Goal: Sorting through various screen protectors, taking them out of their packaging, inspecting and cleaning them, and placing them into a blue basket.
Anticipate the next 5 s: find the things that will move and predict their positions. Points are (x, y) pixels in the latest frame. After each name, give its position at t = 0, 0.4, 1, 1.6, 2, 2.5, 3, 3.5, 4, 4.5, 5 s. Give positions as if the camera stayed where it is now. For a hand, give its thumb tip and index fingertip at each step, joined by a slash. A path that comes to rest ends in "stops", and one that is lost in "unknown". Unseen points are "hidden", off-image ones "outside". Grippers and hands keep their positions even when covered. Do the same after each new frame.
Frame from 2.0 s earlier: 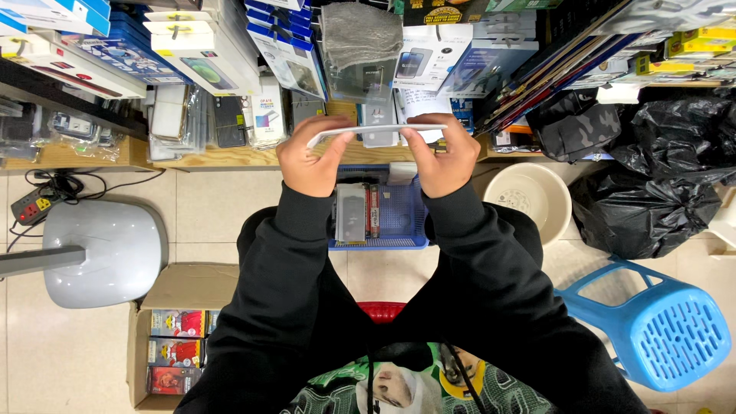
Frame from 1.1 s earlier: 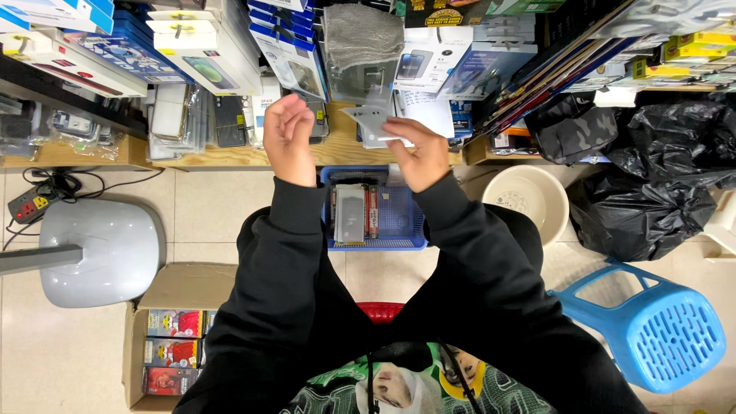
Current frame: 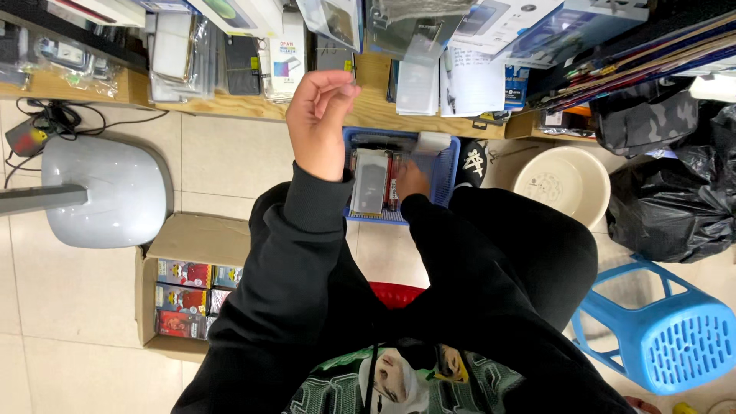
white protector sleeve: (369, 183) (368, 180) (370, 171) (405, 156) (411, 144) (425, 144) (507, 262) (503, 272) (456, 280) (436, 257) (408, 242)
Weva Airbag tempered glass protector: hidden hidden hidden hidden hidden (418, 45) (501, 145) (554, 129) (451, 180) (431, 161) (407, 142)
left hand: (348, 87)/(348, 82) (344, 76)/(342, 70) (331, 66)/(327, 58) (399, 103)/(408, 70) (376, 91)/(433, 84) (391, 105)/(452, 117) (460, 173)/(511, 206) (465, 182)/(520, 203) (424, 137)/(487, 157) (400, 121)/(461, 128) (368, 99)/(439, 97)
right hand: (403, 167)/(402, 171) (366, 192)/(386, 188) (378, 179)/(376, 183) (414, 147)/(415, 147) (409, 147)/(404, 167) (418, 159)/(412, 151) (546, 166)/(479, 97) (653, 94)/(603, 41) (494, 142)/(451, 103) (473, 181)/(473, 98) (405, 218)/(387, 154)

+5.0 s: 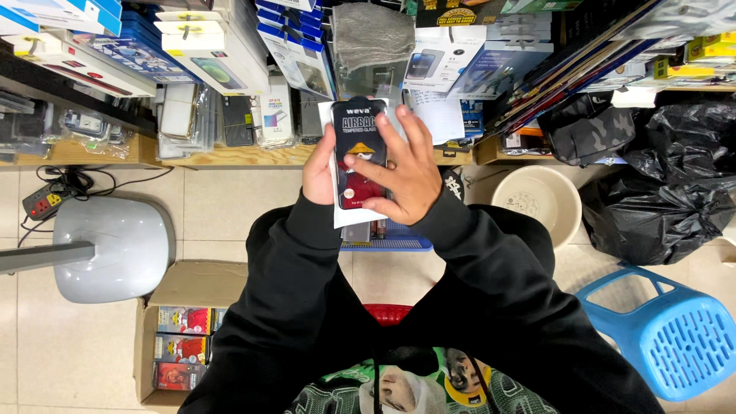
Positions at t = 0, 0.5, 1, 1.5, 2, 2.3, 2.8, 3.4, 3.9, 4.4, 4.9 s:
white protector sleeve: (357, 215) (344, 211) (369, 229) (369, 224) (372, 223) (354, 209) (331, 190) (341, 197) (344, 195) (340, 188) (374, 187)
Weva Airbag tempered glass protector: (361, 152) (348, 147) (387, 174) (379, 167) (376, 163) (346, 145) (314, 124) (340, 135) (326, 134) (345, 138) (391, 170)
left hand: (326, 122)/(380, 115) (306, 112)/(372, 101) (367, 145)/(391, 143) (352, 140)/(398, 142) (349, 133)/(395, 133) (319, 120)/(365, 119) (277, 106)/(312, 76) (302, 116)/(317, 81) (282, 113)/(314, 80) (310, 119)/(322, 88) (367, 152)/(386, 112)
right hand: (365, 212)/(345, 161) (351, 232)/(322, 191) (401, 181)/(384, 123) (397, 170)/(394, 109) (407, 175)/(404, 112) (385, 212)/(364, 151) (375, 235)/(351, 183) (364, 240)/(340, 193) (384, 226)/(363, 176) (365, 245)/(341, 200) (400, 198)/(374, 149)

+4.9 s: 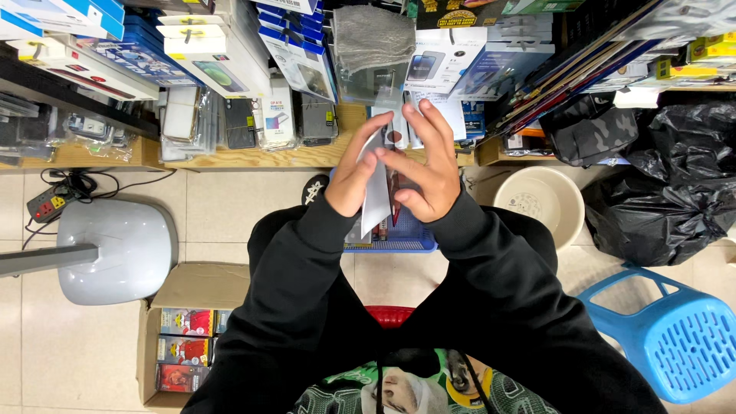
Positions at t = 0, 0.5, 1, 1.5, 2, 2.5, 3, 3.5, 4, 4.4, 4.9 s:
white protector sleeve: (375, 190) (383, 164) (366, 148) (362, 159) (368, 155) (387, 149) (381, 216) (374, 222) (361, 216) (360, 211) (357, 206)
Weva Airbag tempered glass protector: (392, 173) (405, 150) (426, 152) (432, 154) (415, 155) (400, 140) (383, 159) (375, 164) (360, 157) (361, 152) (354, 143)
gray cleaning cloth: (374, 37) (374, 37) (374, 37) (374, 37) (374, 37) (374, 37) (374, 37) (374, 37) (369, 40) (422, 103) (365, 128)
left hand: (367, 155)/(387, 115) (409, 191)/(382, 111) (381, 152)/(366, 103) (359, 140)/(366, 107) (364, 146)/(367, 104) (411, 166)/(404, 122) (358, 142)/(406, 138) (344, 143)/(401, 143) (332, 141)/(382, 130) (331, 132)/(381, 127) (332, 133)/(362, 118)
right hand: (401, 200)/(375, 152) (421, 162)/(400, 116) (465, 133)/(420, 100) (481, 120)/(410, 108) (449, 129)/(406, 101) (395, 150)/(411, 104) (439, 132)/(416, 105) (412, 92)/(403, 92) (395, 50)/(403, 59) (449, 98)/(457, 109) (351, 166)/(339, 150)

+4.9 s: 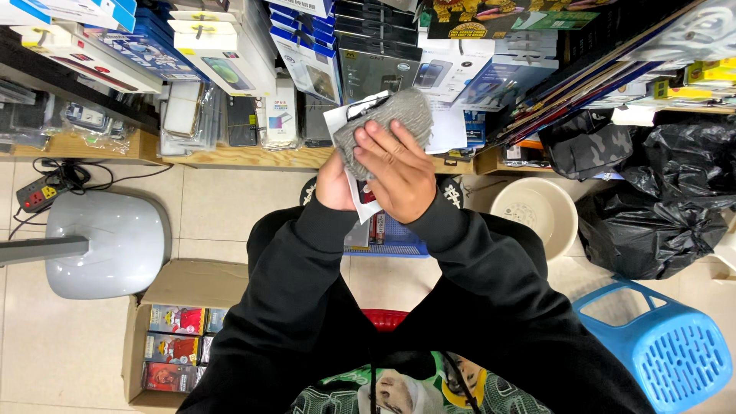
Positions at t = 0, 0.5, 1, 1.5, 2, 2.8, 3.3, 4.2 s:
white protector sleeve: (363, 207) (290, 112) (363, 208) (379, 213) (333, 124) (338, 193) (333, 130) (363, 213)
Weva Airbag tempered glass protector: (363, 144) (331, 118) (367, 149) (396, 173) (368, 127) (334, 128) (365, 144) (370, 159)
gray cleaning cloth: (384, 129) (361, 173) (459, 120) (430, 125) (393, 150) (411, 166) (397, 80) (376, 44)
left hand: (343, 133)/(373, 120) (300, 110)/(340, 91) (338, 123)/(385, 118) (375, 139)/(409, 132) (343, 134)/(379, 118) (303, 112)/(340, 91) (335, 126)/(382, 109) (341, 136)/(393, 126)
right hand: (364, 166)/(354, 150) (354, 213)/(336, 200) (496, 111)/(486, 106) (419, 135)/(415, 125) (366, 184)/(351, 171) (443, 134)/(433, 135) (420, 74)/(415, 74) (407, 48)/(405, 55)

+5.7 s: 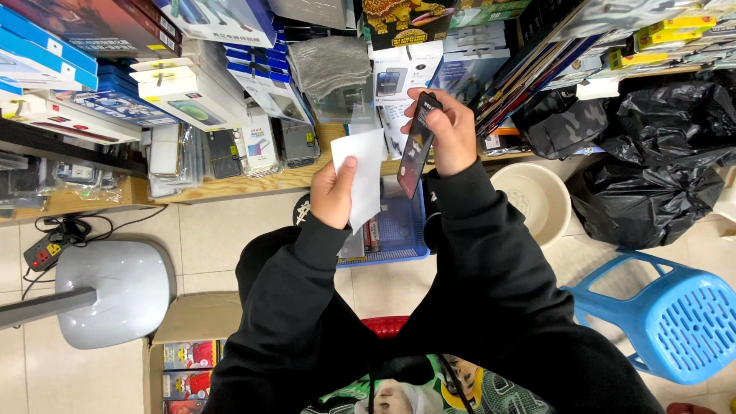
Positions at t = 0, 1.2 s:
white protector sleeve: (361, 175) (387, 201)
Weva Airbag tempered glass protector: (419, 144) (439, 134)
left hand: (350, 161)/(361, 178) (393, 201)/(384, 203)
right hand: (434, 113)/(414, 95) (494, 84)/(432, 73)

